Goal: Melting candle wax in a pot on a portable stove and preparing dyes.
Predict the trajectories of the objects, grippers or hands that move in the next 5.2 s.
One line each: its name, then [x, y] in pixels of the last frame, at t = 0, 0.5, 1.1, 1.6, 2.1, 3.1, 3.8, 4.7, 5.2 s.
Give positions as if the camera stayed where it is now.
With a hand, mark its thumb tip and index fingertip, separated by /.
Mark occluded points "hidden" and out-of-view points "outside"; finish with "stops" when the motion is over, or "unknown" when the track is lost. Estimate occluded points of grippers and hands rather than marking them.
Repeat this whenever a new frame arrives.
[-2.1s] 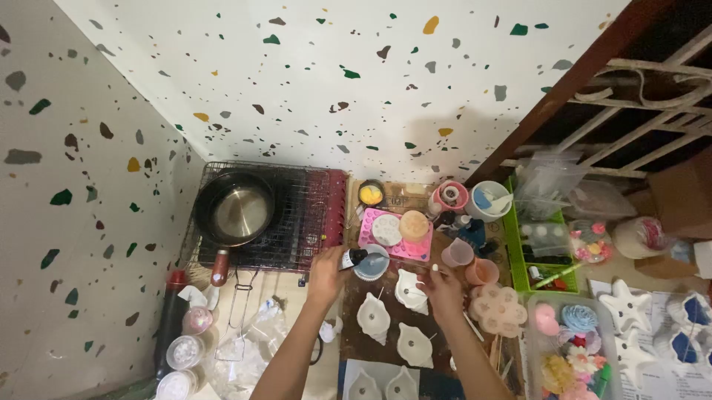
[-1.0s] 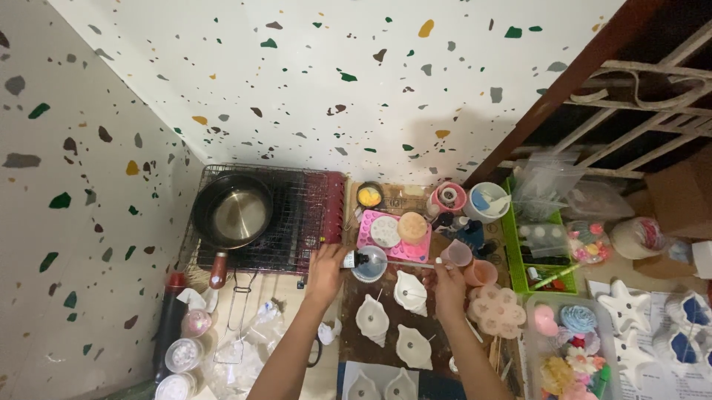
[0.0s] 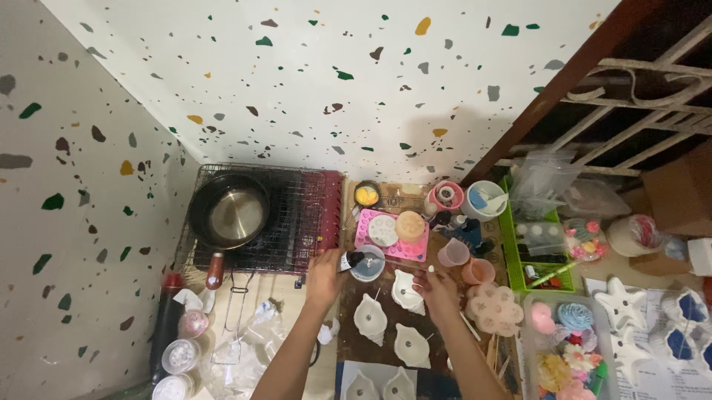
dark bottle with white label: [350, 260] [350, 261] [351, 259] [351, 259] [346, 257] [418, 251] [421, 251] [505, 279] [503, 285]
black bottle cap: hidden hidden hidden hidden hidden hidden [448, 294] [573, 273] [537, 263]
long metal spoon: [400, 266] [402, 268] [403, 265] [403, 264] [406, 264] hidden hidden [457, 317] [457, 317]
left hand: [347, 275]/[343, 253] [346, 276]/[343, 251] [344, 272]/[349, 248] [344, 274]/[350, 247] [346, 270]/[340, 247] [425, 287]/[418, 230] [429, 293]/[425, 220] [496, 317]/[509, 245] [497, 318]/[505, 256]
right hand: [431, 267]/[423, 268] [432, 275]/[426, 274] [435, 263]/[430, 264] [435, 263]/[430, 265] [440, 262]/[434, 264] [452, 297]/[450, 278] [438, 315]/[436, 297] [601, 291]/[567, 262] [540, 255]/[561, 261]

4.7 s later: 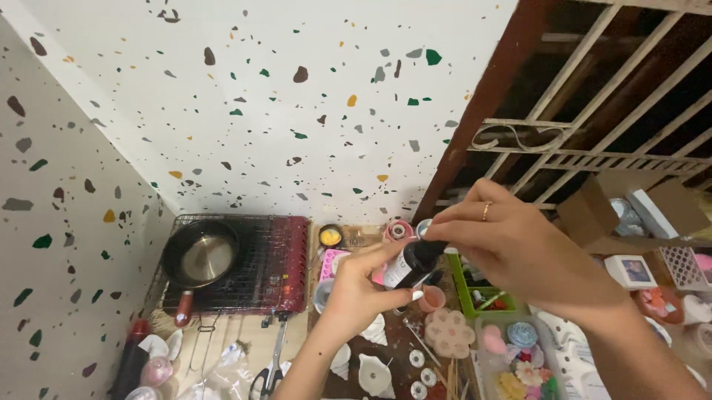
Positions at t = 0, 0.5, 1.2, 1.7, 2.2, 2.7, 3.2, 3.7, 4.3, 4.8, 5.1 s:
black saucepan with wooden handle: [200, 254] [200, 254] [200, 254] [200, 254] [200, 254] [200, 254] [198, 253] [202, 255] [245, 249] [282, 252] [293, 255]
dark bottle with white label: [412, 264] [415, 274] [417, 265] [427, 256] hidden hidden hidden hidden hidden hidden hidden
black bottle cap: [434, 241] [439, 254] [435, 256] hidden hidden hidden hidden hidden hidden hidden hidden
left hand: [408, 295]/[411, 239] [414, 301]/[415, 251] [417, 291]/[416, 249] [304, 355]/[303, 347] outside [175, 333]/[175, 337] [203, 316]/[203, 323] [209, 321]/[203, 333] [241, 319]/[237, 325] [269, 319]/[263, 321] [276, 319]/[270, 319]
right hand: [454, 252]/[428, 233] [437, 246]/[457, 252] [443, 264]/[437, 246] [429, 259]/[431, 249] [423, 266]/[423, 254] [346, 297]/[350, 292] [350, 301]/[349, 293] [367, 306]/[365, 301] [375, 311]/[373, 304] [370, 306]/[371, 301] [368, 305]/[369, 301]

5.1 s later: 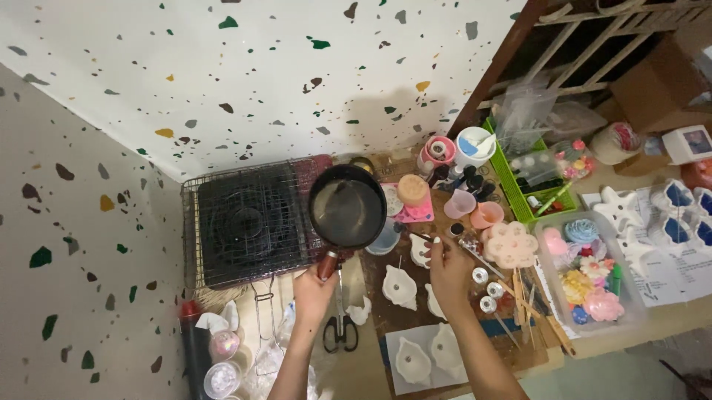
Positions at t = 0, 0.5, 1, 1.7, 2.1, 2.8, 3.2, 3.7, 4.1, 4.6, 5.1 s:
black saucepan with wooden handle: [347, 207] [349, 208] [350, 207] [349, 205] [350, 203] [352, 200] [355, 199] [360, 199] [362, 198] [348, 198] [270, 211]
long metal spoon: [481, 260] [481, 260] [481, 260] [481, 260] [481, 260] [481, 260] [481, 260] [481, 260] [481, 260] [439, 238] [403, 234]
left hand: [336, 275]/[328, 276] [335, 273]/[327, 272] [333, 272]/[324, 268] [330, 270]/[322, 264] [330, 268]/[322, 264] [329, 266]/[321, 259] [331, 265]/[322, 257] [331, 263]/[323, 256] [333, 263]/[323, 258] [329, 263]/[323, 265] [279, 276]/[278, 280]
right hand: [436, 241]/[433, 237] [434, 240]/[431, 233] [433, 241]/[429, 235] [430, 243]/[428, 235] [429, 242]/[428, 236] [430, 243]/[427, 237] [430, 243]/[428, 235] [429, 243]/[427, 236] [431, 244]/[430, 236] [454, 241]/[442, 237] [411, 243]/[409, 231]

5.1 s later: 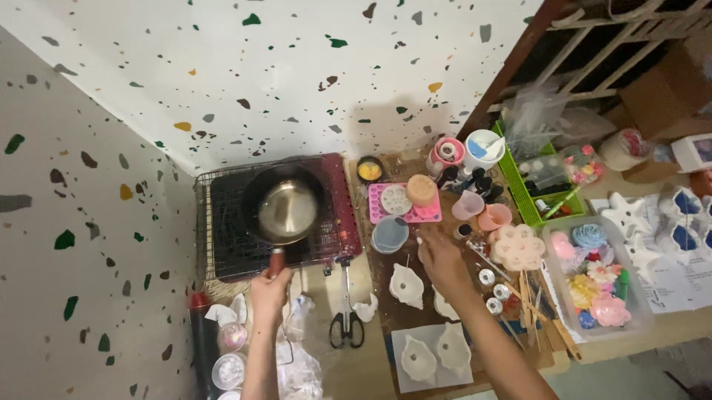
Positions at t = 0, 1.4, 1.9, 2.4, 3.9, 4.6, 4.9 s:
black saucepan with wooden handle: [285, 206] [258, 212] stops
left hand: [289, 270]/[288, 275] [258, 273]/[264, 274] [292, 293]/[300, 294] [380, 260]/[377, 240] [386, 253]/[381, 246] [406, 268]/[390, 253] [363, 263]/[361, 259]
right hand: [422, 243]/[420, 231] [418, 237]/[416, 231] [424, 236]/[420, 227] [447, 234]/[440, 233] [443, 237]/[435, 233] [418, 228]/[413, 225] [407, 237]/[404, 233]

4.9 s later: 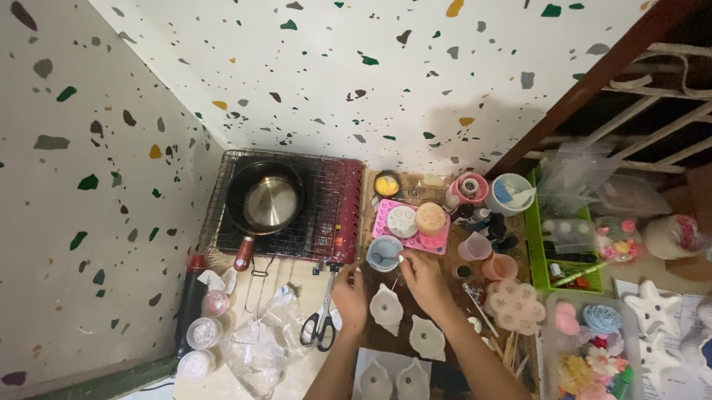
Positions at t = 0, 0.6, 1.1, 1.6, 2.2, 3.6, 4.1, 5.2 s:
long metal spoon: [395, 258] [418, 261] [419, 260] [420, 260] [401, 254] [396, 257] [412, 252] [419, 251]
left hand: [357, 271]/[356, 266] [375, 258]/[377, 241] [368, 260]/[366, 256] [379, 260]/[367, 259] [374, 286]/[367, 284] [352, 328]/[352, 321] [387, 295]/[386, 282] [381, 275]/[376, 271]
right hand: [403, 260]/[402, 255] [434, 271]/[432, 261] [437, 268]/[432, 260] [441, 270]/[438, 262] [411, 260]/[410, 252] [401, 258]/[401, 254] [423, 260]/[422, 251] [431, 260]/[430, 252]

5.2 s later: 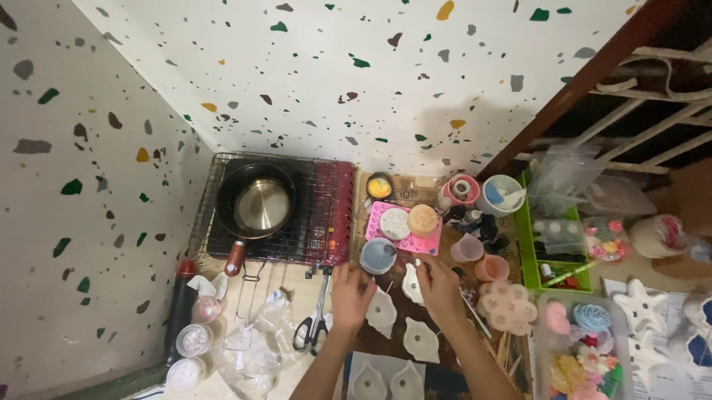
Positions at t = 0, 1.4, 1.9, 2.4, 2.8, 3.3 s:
long metal spoon: [407, 256] [383, 253] [386, 255] [399, 251] [400, 248] [392, 248]
right hand: [420, 264]/[419, 256] [391, 258]/[384, 250] [392, 255]/[389, 247] [407, 250]/[409, 246] [405, 248]/[409, 248] [401, 257]/[394, 246]

